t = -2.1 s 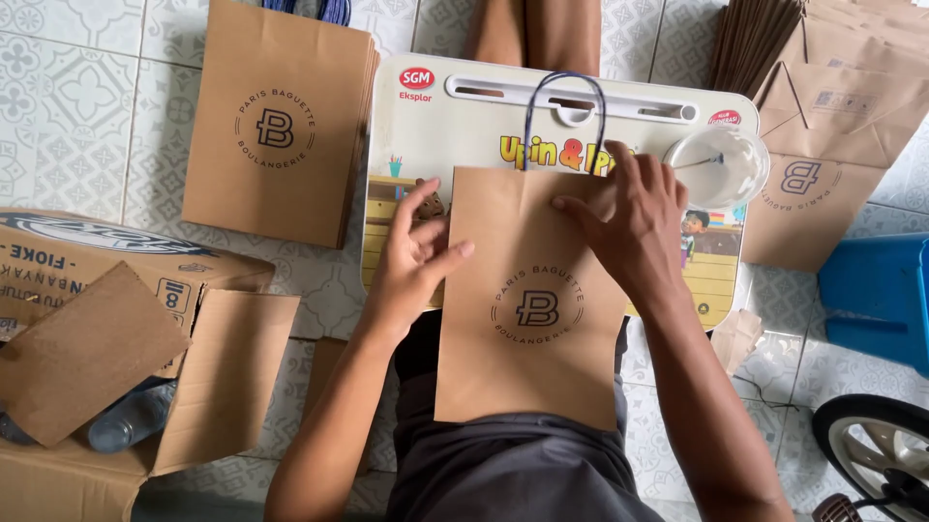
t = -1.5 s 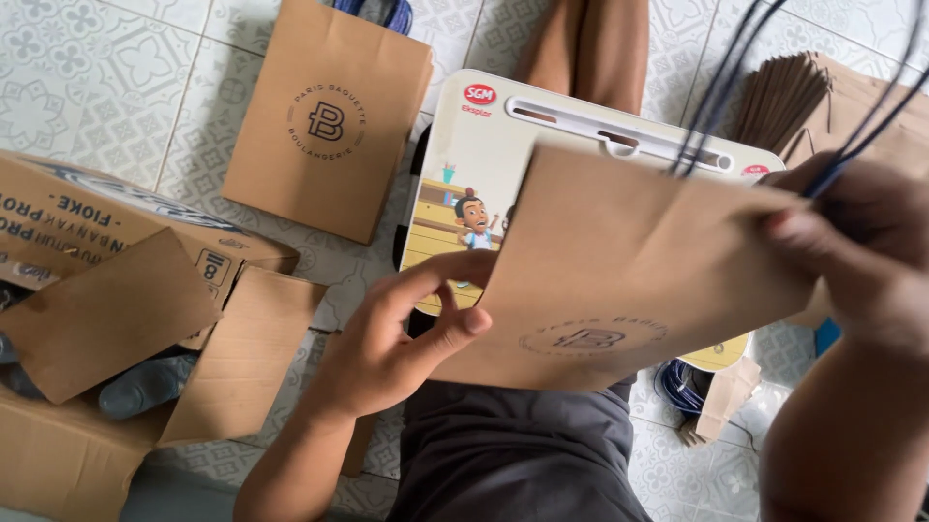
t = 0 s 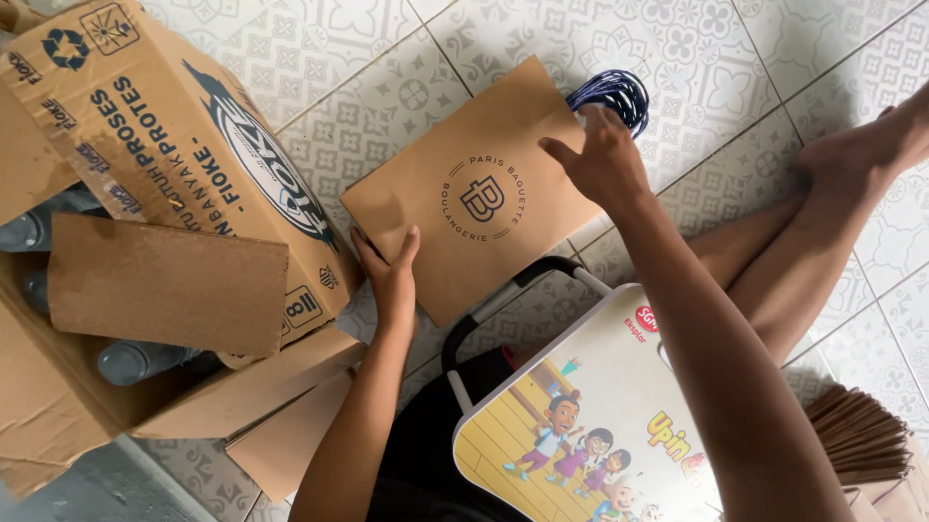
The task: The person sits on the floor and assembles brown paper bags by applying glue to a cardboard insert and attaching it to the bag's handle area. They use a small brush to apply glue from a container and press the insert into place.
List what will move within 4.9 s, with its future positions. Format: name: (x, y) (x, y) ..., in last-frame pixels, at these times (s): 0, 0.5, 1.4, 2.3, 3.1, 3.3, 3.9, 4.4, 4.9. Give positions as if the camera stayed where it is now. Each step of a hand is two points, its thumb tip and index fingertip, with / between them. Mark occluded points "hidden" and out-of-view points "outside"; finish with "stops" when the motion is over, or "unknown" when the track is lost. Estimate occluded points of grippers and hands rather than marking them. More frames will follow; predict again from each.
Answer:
brown paper bag with blue handles: (476, 196) (501, 201) (485, 159) (469, 197) (474, 200) (471, 200) (456, 131) stops
stack of paper bags with blue handles: (479, 203) (503, 202) (542, 194) (482, 207) (481, 204) (481, 205) (548, 314) stops
left hand: (420, 222)/(352, 225) (444, 216)/(400, 229) (414, 240)/(420, 230) (408, 233)/(386, 221) (417, 244)/(367, 231) (418, 246)/(363, 235) outside/(721, 509) outside outside
right hand: (543, 147)/(579, 113) (545, 156)/(587, 127) (566, 181)/(573, 131) (534, 177)/(555, 136) (540, 153)/(572, 154) (536, 156)/(574, 162) outside/(807, 477) outside outside

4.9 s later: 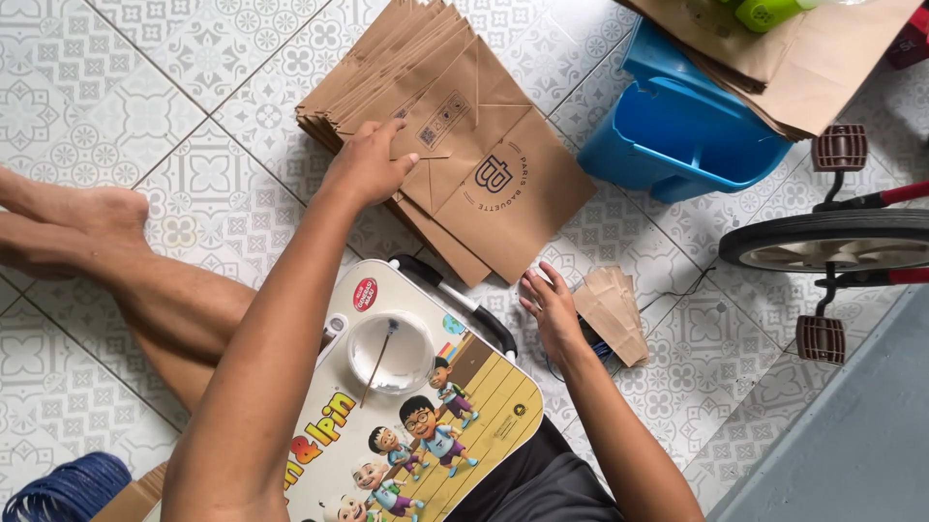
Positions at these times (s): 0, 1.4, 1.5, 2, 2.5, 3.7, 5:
flat brown paper bag: (479, 160) (193, 447) (177, 512) outside outside outside (299, 505)
left hand: (410, 157)/(402, 124) outside outside outside outside outside outside
right hand: (529, 269)/(542, 263) (424, 455)/(418, 401) (380, 499)/(354, 464) outside outside outside (589, 354)/(604, 314)

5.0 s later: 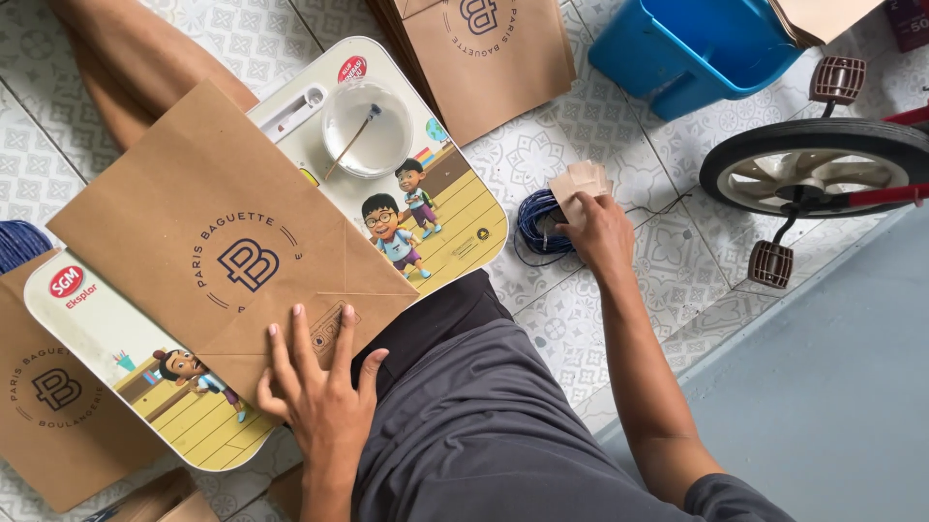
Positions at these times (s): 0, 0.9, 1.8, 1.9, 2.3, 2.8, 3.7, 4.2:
flat brown paper bag: (232, 249) (249, 290) stops
cardboard insert with blue cord handle: (578, 193) (403, 223) (253, 91) (247, 97) (229, 141) (248, 138) (310, 276) (295, 298)
small glue brush: (351, 142) (351, 142) (351, 142) (351, 142) (339, 158) (400, 109) (374, 266) (365, 298)
left hand: (383, 347)/(349, 309) (442, 380)/(374, 283) (262, 116)/(224, 74) (252, 120)/(186, 94) (245, 167)/(154, 140) (259, 174)/(205, 122) (262, 301)/(250, 226) (231, 315)/(214, 233)
right hand: (553, 227)/(577, 194) (409, 273)/(412, 190) (357, 173)/(394, 58) (360, 177)/(381, 67) (324, 179)/(321, 172) (413, 100)/(414, 86) (399, 270)/(403, 259) (381, 313)/(369, 300)

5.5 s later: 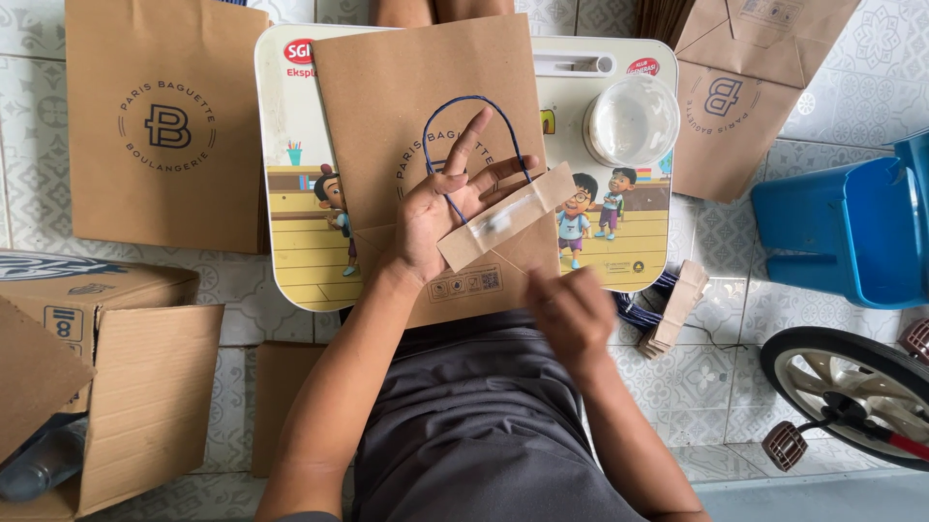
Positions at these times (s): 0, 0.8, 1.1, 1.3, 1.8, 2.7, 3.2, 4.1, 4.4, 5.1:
small glue brush: (514, 255) (497, 257) (493, 270) (551, 233) (559, 233) (540, 243) (514, 261) (539, 243) (528, 246) (542, 234)
right hand: (539, 273)/(531, 282) (518, 280)/(510, 288) (506, 299)/(508, 289) (565, 255)/(563, 265) (582, 251)/(577, 260) (558, 265)/(555, 271) (522, 288)/(525, 288) (553, 266)/(555, 266) (544, 270)/(545, 267) (558, 259)/(559, 256)

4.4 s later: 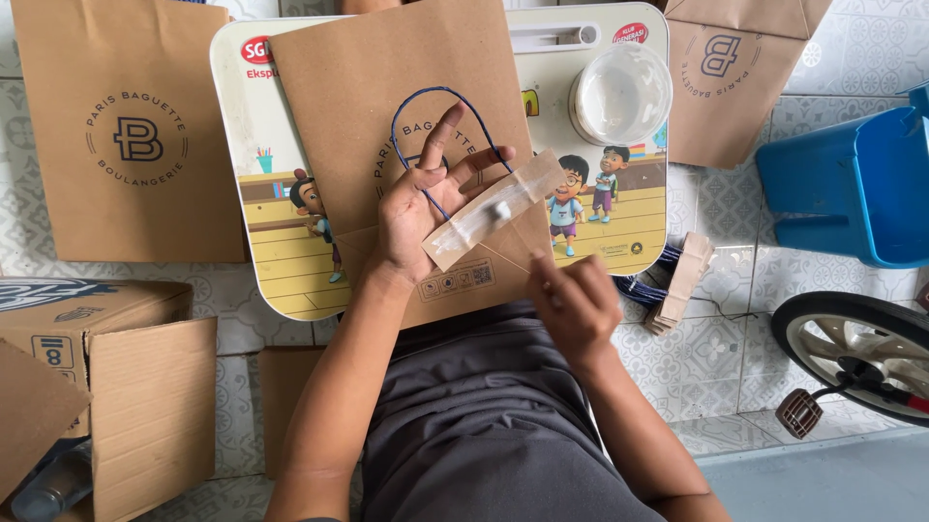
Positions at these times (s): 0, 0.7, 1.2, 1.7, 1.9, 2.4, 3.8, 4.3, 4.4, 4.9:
small glue brush: (518, 236) (529, 223) (534, 218) (545, 222) (556, 216) (564, 220) (517, 242) (517, 230) (546, 215) (504, 254)
right hand: (537, 260)/(537, 257) (551, 247)/(551, 245) (556, 235)/(554, 235) (569, 248)/(566, 253) (580, 238)/(578, 240) (590, 241)/(586, 240) (540, 264)/(537, 271) (545, 251)/(539, 250) (577, 236)/(570, 239) (534, 272)/(528, 277)

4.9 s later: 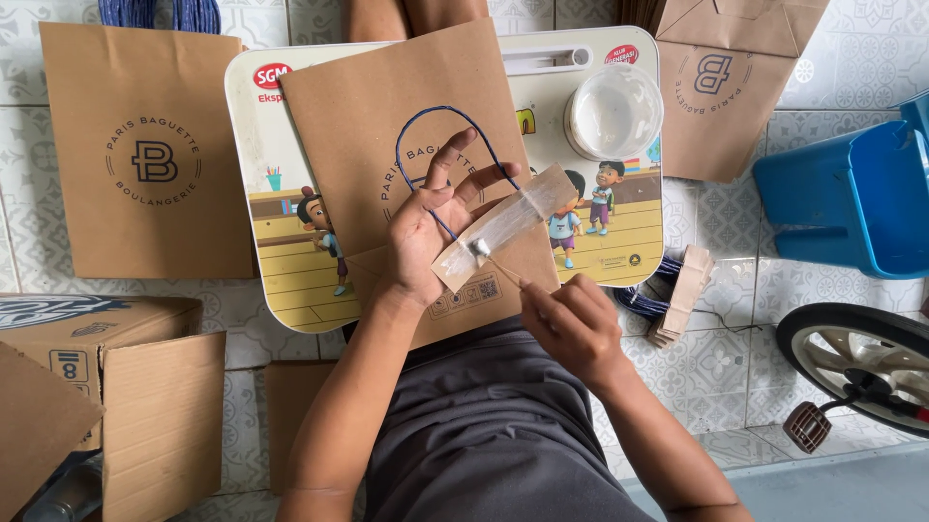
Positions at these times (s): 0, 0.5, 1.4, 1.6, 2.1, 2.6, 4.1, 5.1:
flat brown paper bag: (414, 183) (414, 183) (414, 183) (414, 183) (414, 183) (414, 183) (420, 168) (417, 164)
cardboard insert with blue cord handle: (504, 228) (502, 228) (495, 229) (500, 227) (522, 234) (593, 180) (421, 55) (419, 72)
small glue brush: (504, 270) (530, 251) (644, 122) (631, 130) (631, 130) (631, 130) hidden hidden
left hand: (448, 194)/(469, 135) (445, 195)/(464, 133) (422, 200)/(443, 135) (420, 197)/(442, 130) (433, 210)/(456, 129) (414, 137)/(430, 44) (393, 109)/(417, 109) (363, 96)/(388, 100)
right hand: (532, 287)/(527, 292) (554, 274)/(547, 277) (664, 141)/(671, 126) (655, 150)/(690, 114) (534, 288)/(497, 257) (597, 221)/(570, 163) (435, 79)/(443, 18) (436, 92)/(425, 54)

